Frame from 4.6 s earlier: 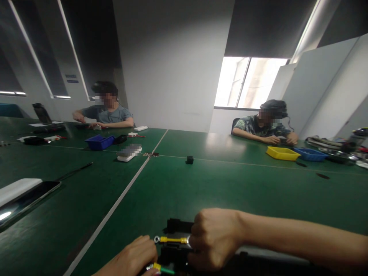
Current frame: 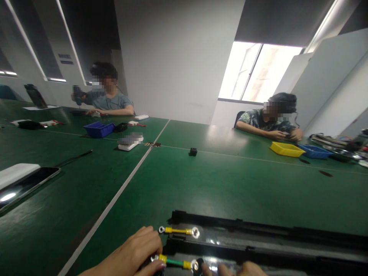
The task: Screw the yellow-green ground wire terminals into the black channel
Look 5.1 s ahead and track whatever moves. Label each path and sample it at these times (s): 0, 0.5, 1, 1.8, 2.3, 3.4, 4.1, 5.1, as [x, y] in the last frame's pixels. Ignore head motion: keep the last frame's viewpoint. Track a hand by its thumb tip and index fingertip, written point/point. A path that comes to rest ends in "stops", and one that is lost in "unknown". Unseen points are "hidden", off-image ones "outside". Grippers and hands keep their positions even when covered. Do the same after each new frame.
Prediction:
left hand: [167, 263]/[159, 267] [167, 263]/[159, 266] [165, 260]/[160, 263] [160, 257]/[157, 260] [161, 252]/[162, 254] [160, 249]/[158, 254] [159, 250]/[157, 256] unknown

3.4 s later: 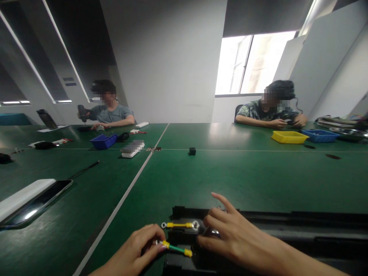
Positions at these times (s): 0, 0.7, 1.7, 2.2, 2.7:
right hand: [207, 238]/[199, 241] [212, 236]/[199, 242] [210, 243]/[199, 241] stops

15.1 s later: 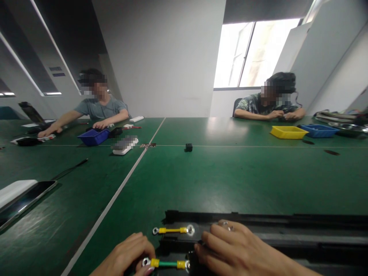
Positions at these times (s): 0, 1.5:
right hand: [209, 253]/[201, 251] [208, 262]/[197, 259]

